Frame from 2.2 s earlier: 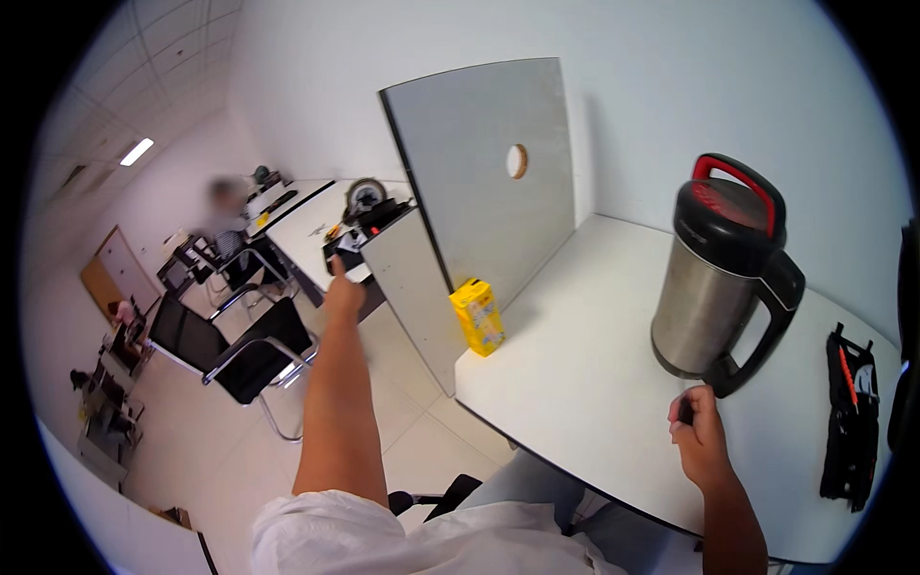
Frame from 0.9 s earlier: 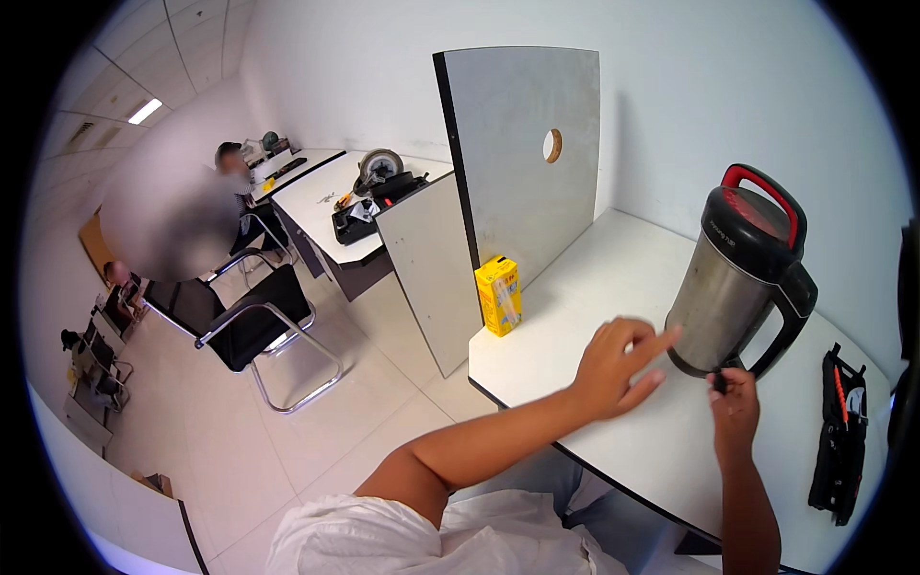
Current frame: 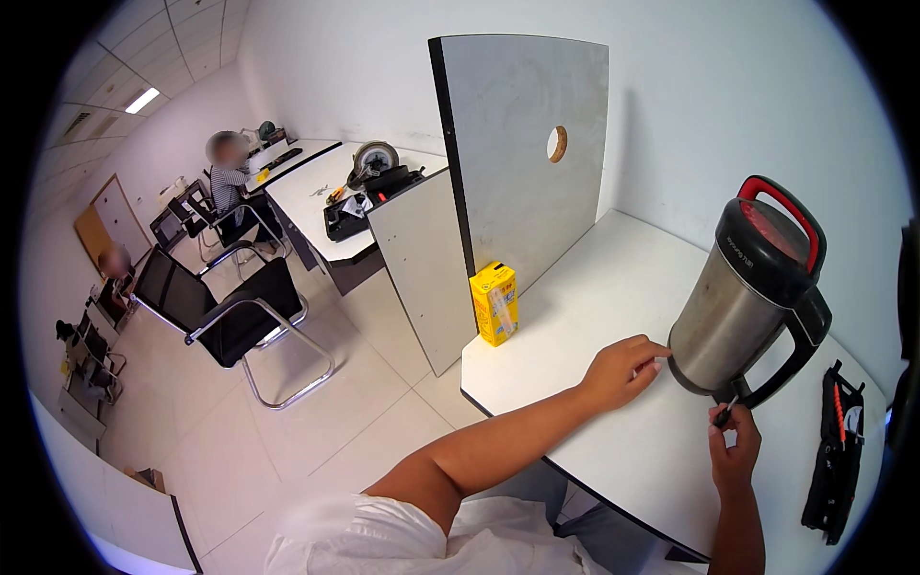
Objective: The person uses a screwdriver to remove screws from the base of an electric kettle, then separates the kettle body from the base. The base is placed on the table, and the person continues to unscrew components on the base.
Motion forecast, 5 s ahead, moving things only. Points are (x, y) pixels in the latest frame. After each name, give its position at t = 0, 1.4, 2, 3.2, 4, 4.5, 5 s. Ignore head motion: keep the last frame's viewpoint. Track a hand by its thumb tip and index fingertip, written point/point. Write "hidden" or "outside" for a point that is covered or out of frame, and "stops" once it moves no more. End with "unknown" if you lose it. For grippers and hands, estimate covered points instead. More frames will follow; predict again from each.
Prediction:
small black-handled screwdriver: (726, 413) (693, 417) (696, 415) (578, 397) (567, 392) (693, 381) (678, 381)
left hand: (652, 365)/(664, 354) (663, 395)/(661, 392) (662, 394)/(661, 389) (655, 364)/(658, 355) (654, 366)/(656, 359) (660, 375)/(663, 368) (664, 386)/(666, 379)
right hand: (716, 431)/(722, 412) (704, 434)/(703, 417) (704, 433)/(707, 413) (588, 431)/(571, 417) (574, 433)/(569, 409) (690, 394)/(699, 377) (680, 400)/(683, 382)

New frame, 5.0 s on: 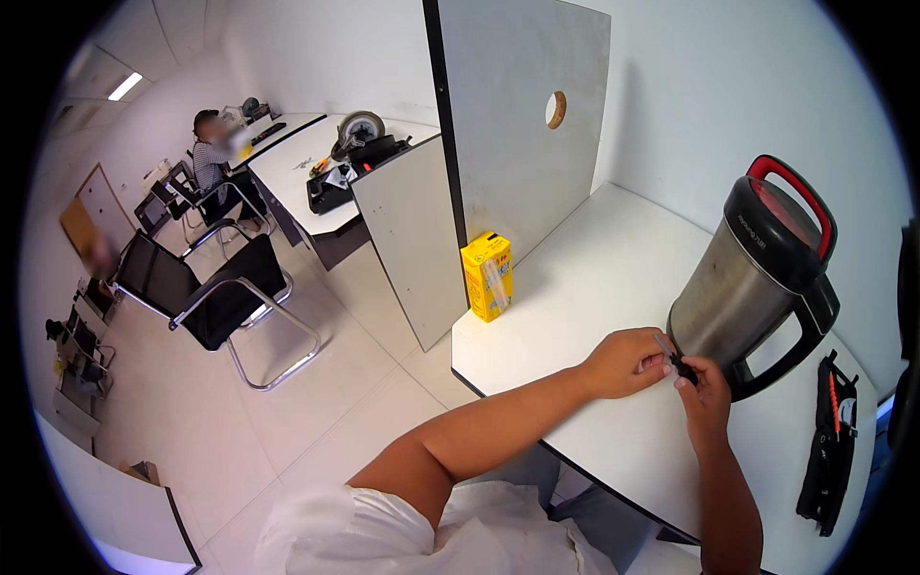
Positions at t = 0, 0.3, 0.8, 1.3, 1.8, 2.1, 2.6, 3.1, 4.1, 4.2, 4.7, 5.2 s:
steel electric kettle with black and red lid: (749, 282) (749, 282) (749, 282) (749, 282) (749, 282) (749, 282) (749, 282) (749, 282) (738, 282) (736, 283) (733, 300) (743, 307)
small black-handled screwdriver: (678, 364) (675, 364) (674, 370) (676, 366) (668, 345) (494, 215) (535, 234) (707, 365) (816, 365) (809, 368) (717, 391) (760, 370)
left hand: (666, 369)/(668, 361) (666, 365)/(664, 359) (665, 374)/(662, 366) (666, 363)/(665, 361) (652, 338)/(660, 339) (469, 235)/(500, 222) (505, 246)/(537, 244) (710, 346)/(704, 340) (701, 336)/(684, 264) (703, 341)/(688, 264) (695, 338)/(694, 262) (727, 308)/(732, 332)
right hand: (680, 383)/(684, 364) (678, 386)/(683, 366) (679, 386)/(686, 369) (683, 386)/(687, 367) (683, 385)/(700, 347) (681, 387)/(696, 351) (680, 387)/(692, 354) (699, 374)/(705, 353) (792, 367)/(796, 357) (780, 372)/(788, 361) (710, 392)/(722, 375) (740, 376)/(750, 365)

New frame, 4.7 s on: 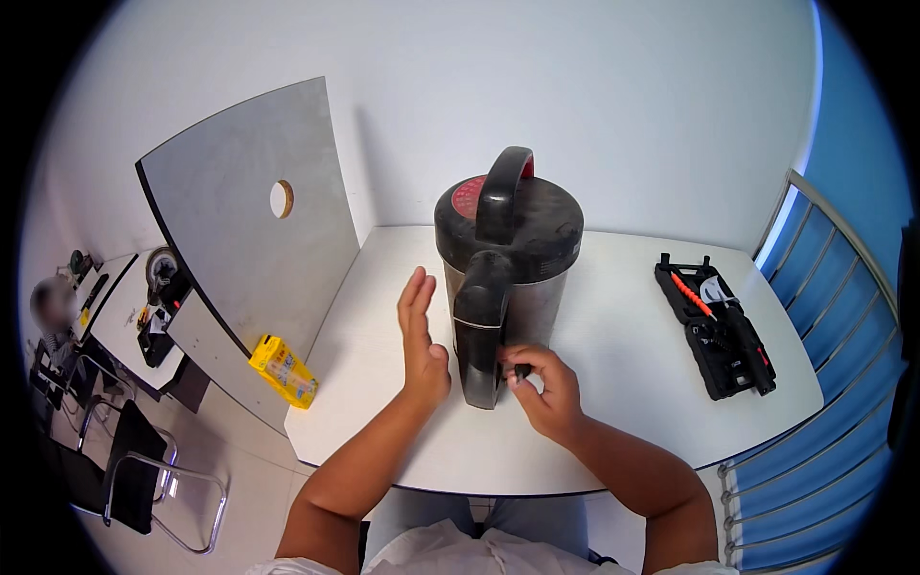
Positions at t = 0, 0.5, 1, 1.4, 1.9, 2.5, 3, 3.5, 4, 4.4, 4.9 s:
steel electric kettle with black and red lid: (506, 282) (515, 285) (512, 278) (512, 280) (512, 280) (508, 281) (494, 276) (514, 266) (487, 289) (482, 294) (482, 296)
small black-handled screwdriver: (520, 371) (562, 328) (552, 337) (553, 328) (561, 327) (606, 285) (594, 286) (603, 282) (582, 290) (578, 296) (568, 297)
left hand: (452, 347)/(432, 277) (466, 307)/(495, 319) (438, 323)/(456, 309) (151, 367)/(133, 355) (227, 324)/(224, 301) (433, 294)/(463, 294) (377, 287)/(395, 267) (518, 284)/(506, 279) (464, 203)/(470, 221) (440, 209)/(448, 225) (441, 201)/(456, 221)
right hand: (515, 376)/(516, 357) (545, 343)/(550, 329) (538, 349)/(541, 334) (539, 345)/(544, 327) (542, 342)/(549, 323) (596, 308)/(597, 285) (587, 308)/(586, 292) (589, 301)/(587, 284) (570, 309)/(568, 293) (564, 316)/(563, 297) (558, 316)/(555, 298)

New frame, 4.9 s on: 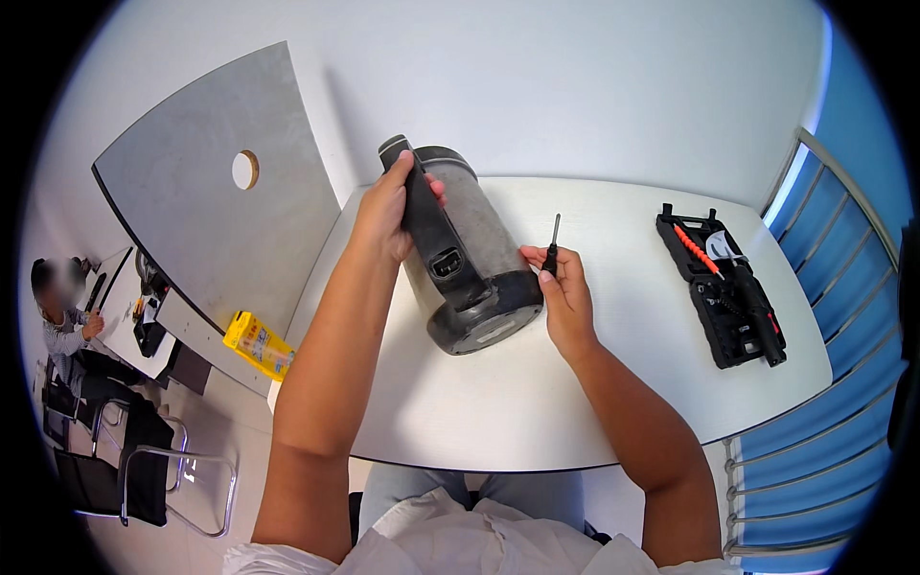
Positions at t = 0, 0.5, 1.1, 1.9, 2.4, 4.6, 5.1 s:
steel electric kettle with black and red lid: (463, 252) (473, 245) (477, 225) (492, 248) (483, 245) (512, 237) (517, 235)
small black-handled screwdriver: (552, 250) (580, 240) (586, 239) (591, 243) (589, 244) (546, 92) (552, 90)
left hand: (404, 152)/(422, 172) (419, 166)/(430, 185) (511, 245)/(498, 220) (405, 358)/(433, 326) (446, 338)/(409, 304) (357, 184)/(397, 197) (357, 185)/(398, 199)
right hand: (542, 272)/(538, 251) (564, 261)/(562, 246) (570, 260)/(568, 243) (578, 263)/(577, 247) (575, 265)/(575, 250) (538, 105)/(528, 89) (543, 103)/(533, 86)

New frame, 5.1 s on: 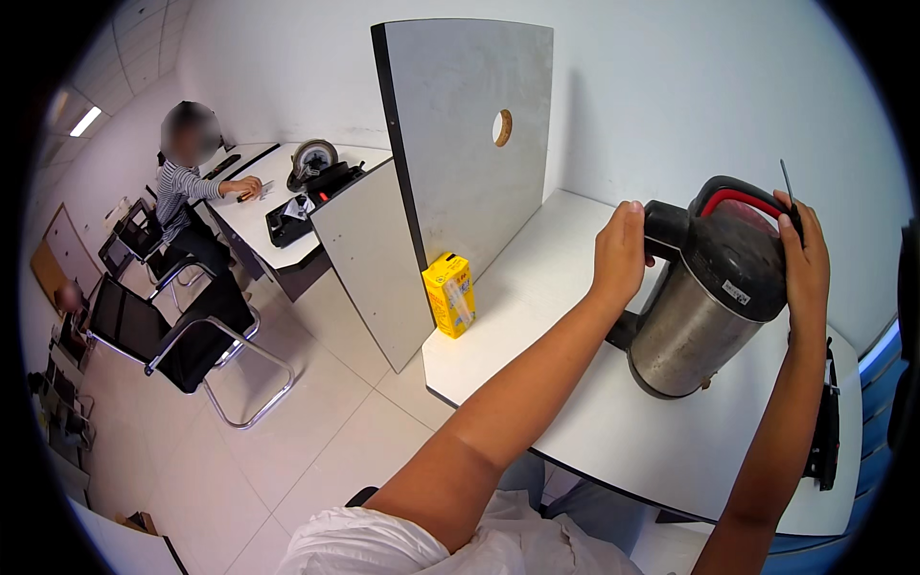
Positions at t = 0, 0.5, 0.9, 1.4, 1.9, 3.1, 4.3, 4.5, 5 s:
small black-handled screwdriver: (793, 207) (794, 208) (793, 207) (793, 207) (792, 207) (791, 197) (784, 210) (777, 204) (768, 185)
left hand: (632, 202)/(650, 228) (631, 204)/(648, 229) (631, 206)/(646, 231) (631, 206)/(646, 232) (632, 206)/(646, 232) (657, 223)/(644, 232) (680, 284)/(654, 194) (676, 283)/(649, 187) (651, 266)/(654, 186)
right hand: (788, 215)/(781, 195) (789, 216)/(781, 197) (788, 216)/(781, 196) (788, 216)/(781, 197) (788, 217)/(781, 196) (785, 210)/(779, 193) (797, 239)/(781, 195) (797, 236)/(776, 188) (784, 208)/(781, 189)

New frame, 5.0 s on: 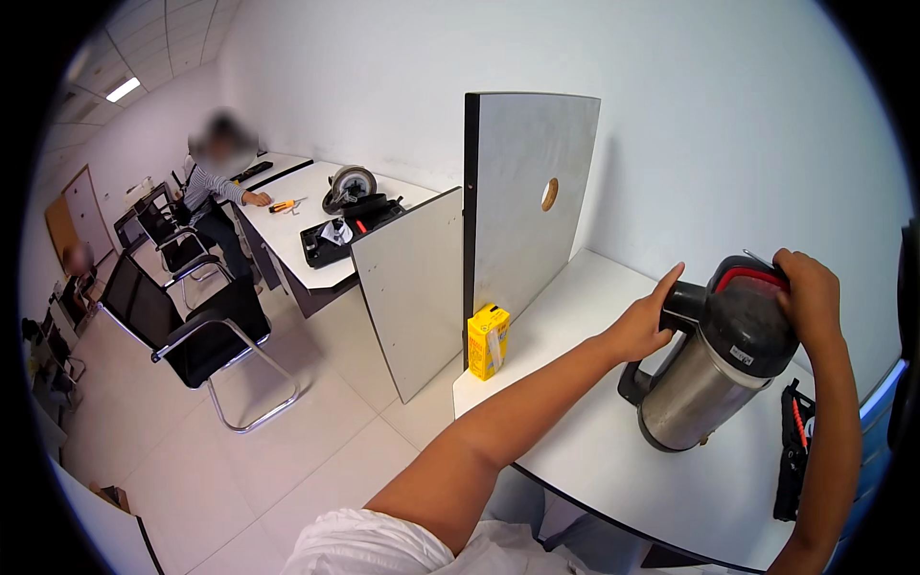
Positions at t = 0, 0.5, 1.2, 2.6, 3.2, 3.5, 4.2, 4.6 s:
small black-handled screwdriver: (773, 266) (767, 257) hidden (727, 411) stops
left hand: (666, 331)/(677, 261) (661, 334)/(677, 264) (667, 330)/(671, 260) (755, 274)/(753, 252) (764, 280)/(755, 262) (768, 290)/(756, 267) (757, 275)/(748, 258) (762, 269)/(747, 257)
right hand: (785, 286)/(784, 270) (785, 294)/(782, 272) (813, 313)/(808, 291) (719, 411)/(720, 388) stops

